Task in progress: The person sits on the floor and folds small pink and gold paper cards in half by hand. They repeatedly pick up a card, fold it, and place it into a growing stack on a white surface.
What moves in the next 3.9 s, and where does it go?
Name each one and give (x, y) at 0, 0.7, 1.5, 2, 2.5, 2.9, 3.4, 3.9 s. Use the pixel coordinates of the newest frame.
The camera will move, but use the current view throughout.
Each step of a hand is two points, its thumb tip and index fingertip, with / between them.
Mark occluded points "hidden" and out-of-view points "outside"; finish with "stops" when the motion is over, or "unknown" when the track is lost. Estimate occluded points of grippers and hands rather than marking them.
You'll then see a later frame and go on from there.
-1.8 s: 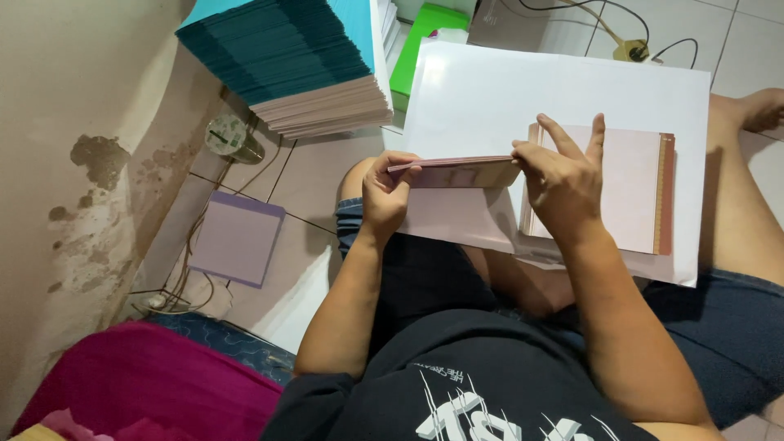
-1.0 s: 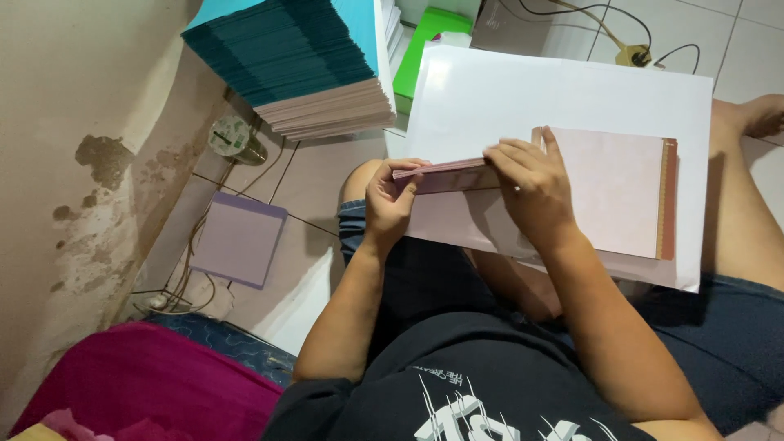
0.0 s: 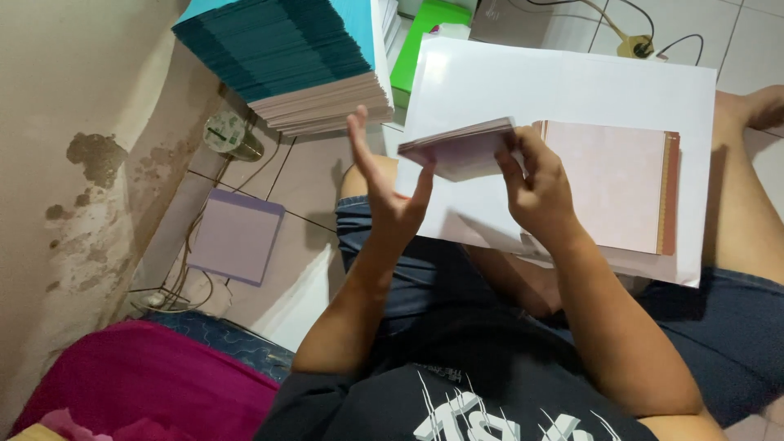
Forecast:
stack of folded pink and gold cards: (458, 149) (458, 147) (447, 145) (447, 145) (447, 145) (444, 130) (457, 103) (464, 92)
white board: (556, 159) (556, 159) (556, 159) (556, 159) (556, 159) (541, 140) (554, 108) (560, 94)
stack of unfolded pale pink cards: (603, 187) (603, 187) (603, 187) (603, 187) (603, 187) (597, 165) (605, 136) (612, 114)
left hand: (434, 160)/(349, 116) (448, 150)/(436, 136) (414, 155)/(384, 137) (436, 150)/(407, 134) (417, 147)/(411, 149) (427, 138)/(423, 132) (439, 109)/(431, 107) (446, 100)/(439, 97)
right hand: (503, 154)/(499, 155) (472, 168)/(486, 146) (674, 240)/(677, 234) outside (749, 223)/(738, 231) (656, 151)/(670, 155) (666, 118)/(683, 127) (670, 96)/(691, 102)

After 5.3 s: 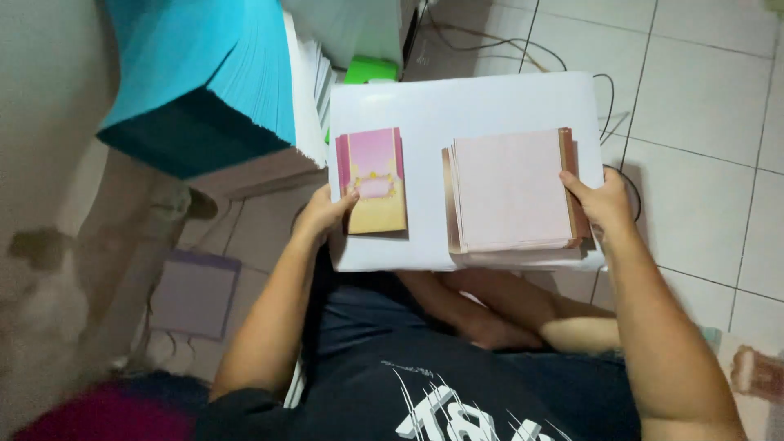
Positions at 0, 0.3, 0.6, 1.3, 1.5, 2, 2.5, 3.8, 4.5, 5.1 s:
stack of folded pink and gold cards: (372, 181) (365, 176) (354, 181) (357, 191) (364, 188) stops
white board: (466, 173) (454, 177) (447, 190) (451, 195) (459, 190) stops
stack of unfolded pale pink cards: (514, 192) (498, 204) (487, 219) (490, 221) (500, 216) (499, 219) stops
pink and gold card: hidden hidden hidden hidden hidden (501, 217) (499, 218) (498, 218) (497, 218) (471, 216)
left hand: (364, 187)/(353, 187) (348, 184)/(343, 176) (337, 186)/(334, 181) (343, 199)/(337, 191) (349, 198)/(341, 191) (425, 217)/(409, 191) (463, 212)/(436, 199) (486, 241)/(494, 217) (485, 240)/(495, 222) (455, 205)/(460, 189)
right hand: (555, 173)/(582, 174) (547, 194)/(561, 192) (535, 204)/(554, 206) (540, 211)/(582, 206) (547, 210)/(587, 203) (556, 219)/(570, 211) (531, 230)/(560, 219) (527, 237)/(563, 222) (559, 243)/(539, 237) (481, 252)/(490, 223)

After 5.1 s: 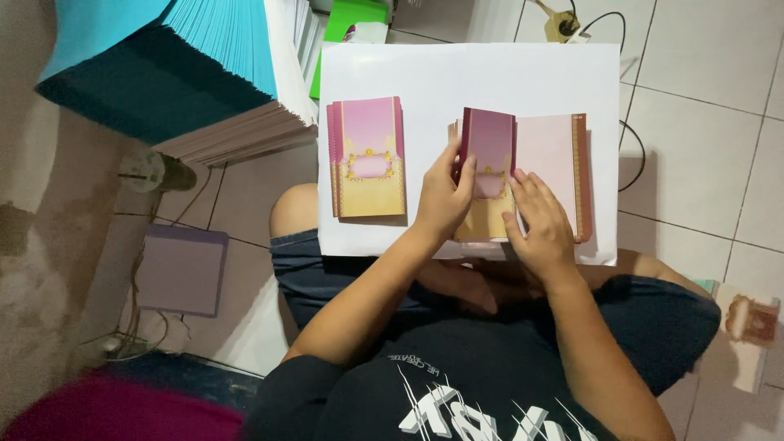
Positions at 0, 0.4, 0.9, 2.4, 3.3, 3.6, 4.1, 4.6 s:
pink and gold card: (486, 174) (477, 179) (477, 180) (365, 158) stops
pink and gold card: hidden hidden hidden (503, 178) (505, 176) (500, 176) (470, 174) (466, 178)
left hand: (468, 162)/(472, 143) (502, 185)/(501, 148) (498, 184)/(493, 146) (408, 208)/(391, 167) (494, 205)/(496, 170) (494, 206)/(497, 170) (452, 161)/(456, 129) (484, 184)/(480, 146)
right hand: (501, 213)/(508, 178) (505, 213)/(507, 175) (507, 213)/(505, 172) (530, 196)/(566, 162) (566, 201)/(579, 182) (562, 200)/(564, 198) (481, 219)/(486, 182) (502, 190)/(489, 153)

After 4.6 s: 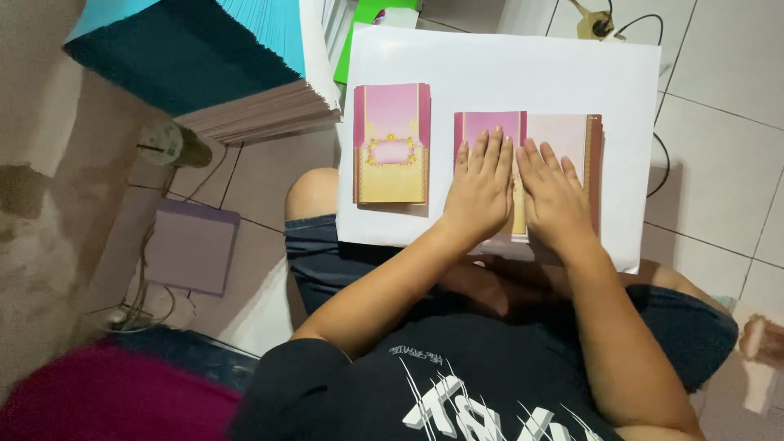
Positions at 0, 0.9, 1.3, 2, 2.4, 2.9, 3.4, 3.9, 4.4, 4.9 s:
pink and gold card: (490, 173) (473, 197) (415, 145) (390, 147) stops
pink and gold card: hidden (531, 178) (531, 178) (531, 178) (531, 178) (531, 178) (524, 174) (488, 176) stops
left hand: (510, 179)/(510, 140) (492, 245)/(506, 208) (425, 199)/(445, 171) (513, 322)/(523, 300) (562, 417)/(636, 401) (533, 224)/(545, 187) (516, 218)/(526, 176) (512, 185)/(519, 147) (506, 186)/(512, 148) (506, 188)/(511, 148)
right hand: (527, 187)/(517, 148) (541, 206)/(549, 170) (544, 210)/(550, 170) (537, 211)/(543, 174) (538, 211)/(545, 175) (567, 213)/(611, 186) (582, 227)/(536, 192) (519, 228)/(520, 187) (517, 169)/(517, 131) (518, 195)/(517, 156)

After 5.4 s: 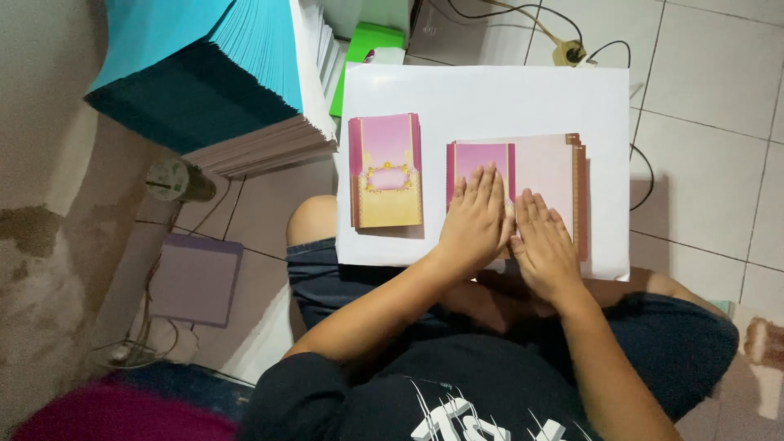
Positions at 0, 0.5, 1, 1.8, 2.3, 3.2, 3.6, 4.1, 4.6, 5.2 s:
pink and gold card: (480, 200) (429, 182) (389, 169) stops
pink and gold card: hidden (519, 192) (519, 192) (519, 192) (512, 187) (481, 194) stops
left hand: (504, 219)/(502, 177) (464, 248)/(452, 202) (441, 231)/(423, 174) (519, 230)/(520, 190) (507, 223)/(516, 196) (499, 202)/(497, 166) (496, 202)/(495, 165) (496, 204)/(495, 165) (497, 205)/(496, 166) (504, 212)/(514, 173)
right hand: (513, 234)/(518, 195) (527, 221)/(518, 190) (510, 231)/(517, 192) (557, 216)/(593, 190) (551, 227)/(532, 207) (519, 211)/(504, 174) (518, 219)/(507, 180) (506, 171)/(502, 138) (505, 195)/(513, 157) (537, 209)/(540, 176)

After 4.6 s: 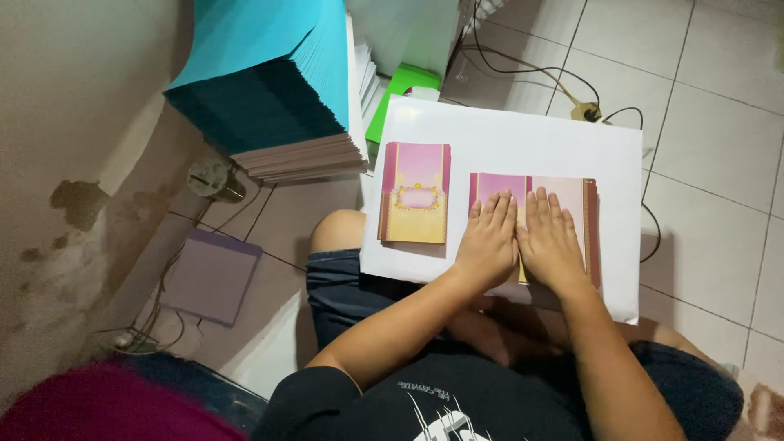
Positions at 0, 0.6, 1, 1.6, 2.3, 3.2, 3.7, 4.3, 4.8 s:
pink and gold card: (500, 227) (499, 226) (482, 245) (417, 187) stops
pink and gold card: hidden hidden (535, 229) (535, 229) (535, 229) (534, 226) (529, 220) (499, 226) (498, 225)
left hand: (513, 237)/(515, 201) (519, 244)/(532, 209) (504, 297)/(523, 264) (446, 238)/(451, 205) (538, 264)/(536, 223) (531, 261)/(533, 221) (526, 263)/(531, 224) (514, 231)/(516, 201) (513, 231)/(512, 202)
right hand: (520, 230)/(530, 196) (549, 246)/(554, 216) (549, 245)/(554, 215) (549, 247)/(554, 217) (564, 246)/(590, 220) (592, 251)/(599, 225) (581, 253)/(542, 238) (532, 270)/(519, 237) (527, 209)/(521, 176)

